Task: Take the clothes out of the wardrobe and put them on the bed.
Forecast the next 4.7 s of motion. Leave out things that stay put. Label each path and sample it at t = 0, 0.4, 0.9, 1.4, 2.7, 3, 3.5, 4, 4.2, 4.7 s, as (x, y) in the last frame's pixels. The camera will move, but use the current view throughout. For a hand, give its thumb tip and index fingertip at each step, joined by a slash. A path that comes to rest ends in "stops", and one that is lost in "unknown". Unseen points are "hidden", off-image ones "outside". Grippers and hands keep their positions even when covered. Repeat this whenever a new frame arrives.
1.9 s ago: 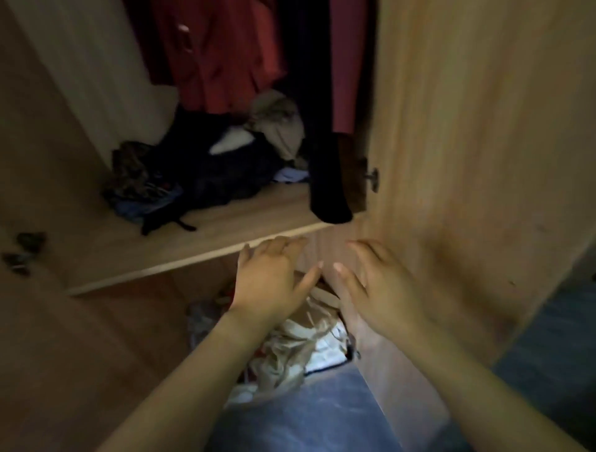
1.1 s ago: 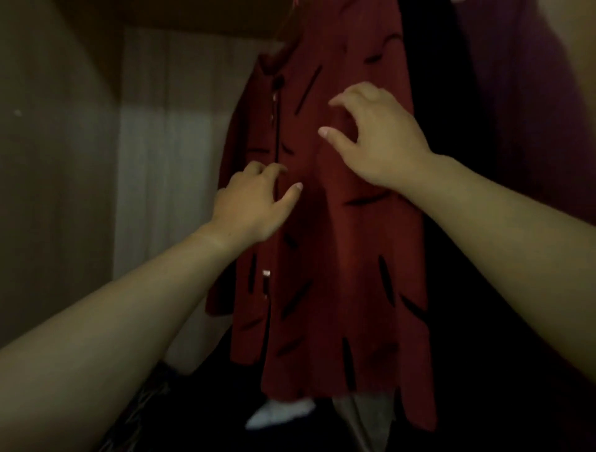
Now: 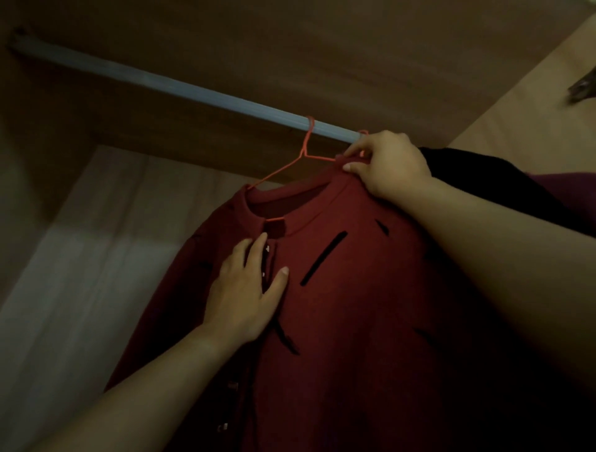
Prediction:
red jacket with black dashes on an orange hanger: (312, 336) (288, 291) (315, 308) hidden hidden hidden hidden hidden hidden hidden
left hand: (288, 267)/(264, 228) (276, 229)/(266, 193) (275, 255)/(265, 219) (223, 278)/(220, 239) unknown
right hand: (342, 160)/(343, 151) (361, 112)/(359, 104) (382, 116)/(380, 110) (383, 251)/(378, 241) unknown

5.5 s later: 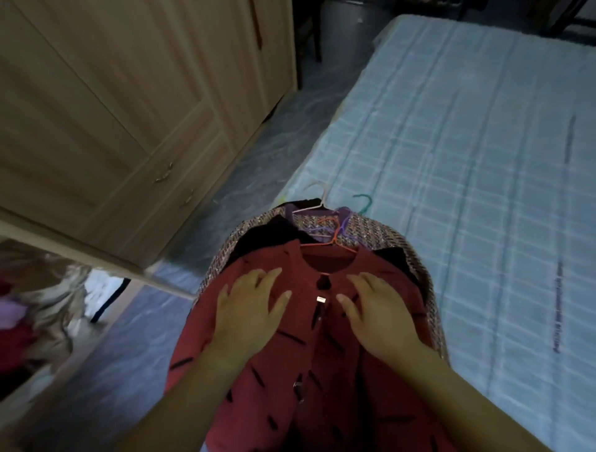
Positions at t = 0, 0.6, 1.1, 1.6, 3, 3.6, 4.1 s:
red jacket with black dashes on an orange hanger: (312, 363) outside stops
left hand: (287, 291)/(279, 271) outside outside outside unknown
right hand: (341, 295)/(350, 284) outside/(13, 411) outside outside unknown

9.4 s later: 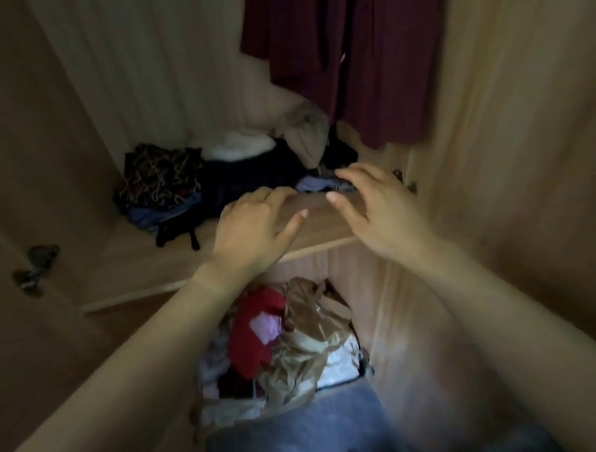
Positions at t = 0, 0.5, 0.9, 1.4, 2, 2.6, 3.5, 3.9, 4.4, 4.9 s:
maroon coat on a teal hanger: (354, 61) (354, 61) (354, 61) outside outside outside outside outside hidden hidden
left hand: (306, 213)/(292, 192) outside outside outside outside outside outside unknown
right hand: (330, 191)/(340, 172) outside outside outside outside outside outside unknown

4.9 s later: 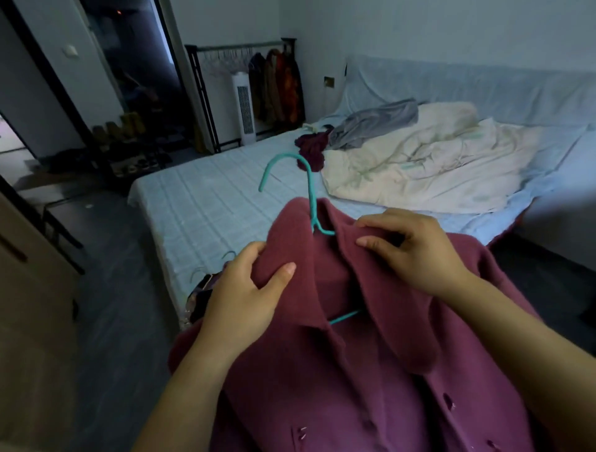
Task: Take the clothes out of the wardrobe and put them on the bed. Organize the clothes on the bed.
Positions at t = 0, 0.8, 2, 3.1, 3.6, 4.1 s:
maroon coat on a teal hanger: (359, 363) (325, 285) (451, 180) (449, 186) stops
left hand: (297, 264)/(288, 254) (306, 211)/(294, 212) (440, 129)/(428, 136) (437, 176)/(422, 186) (436, 222)/(415, 233) (339, 257)/(323, 265)
right hand: (358, 240)/(353, 223) (333, 207)/(329, 208) (452, 134)/(448, 131) (438, 173)/(429, 180) (433, 213)/(415, 222) (340, 247)/(327, 247)

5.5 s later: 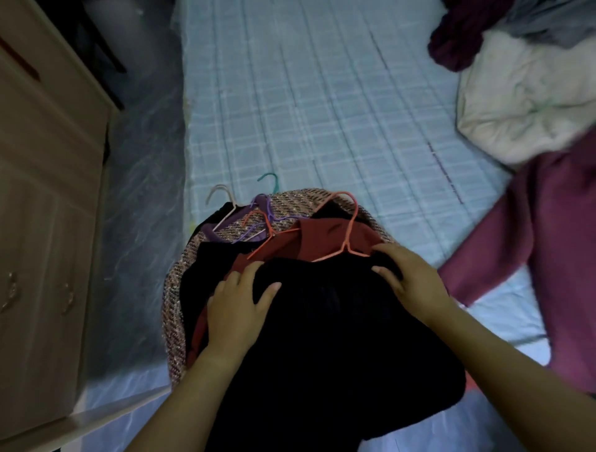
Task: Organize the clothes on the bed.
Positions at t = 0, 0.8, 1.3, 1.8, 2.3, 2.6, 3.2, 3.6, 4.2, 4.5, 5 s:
black trousers on a pink-orange hanger: (331, 349) outside outside outside (572, 249) (566, 219) (566, 219) (566, 219) (566, 219) (566, 219) hidden
maroon coat on a teal hanger: (554, 247) (554, 247) (554, 247) (554, 247) (554, 247) (581, 266) (569, 275) outside outside outside outside
left hand: (277, 283)/(259, 263) outside outside outside/(589, 151) outside/(579, 156) outside outside/(583, 162) outside outside outside outside
right hand: (373, 268)/(372, 249) outside outside outside outside outside outside outside outside outside outside

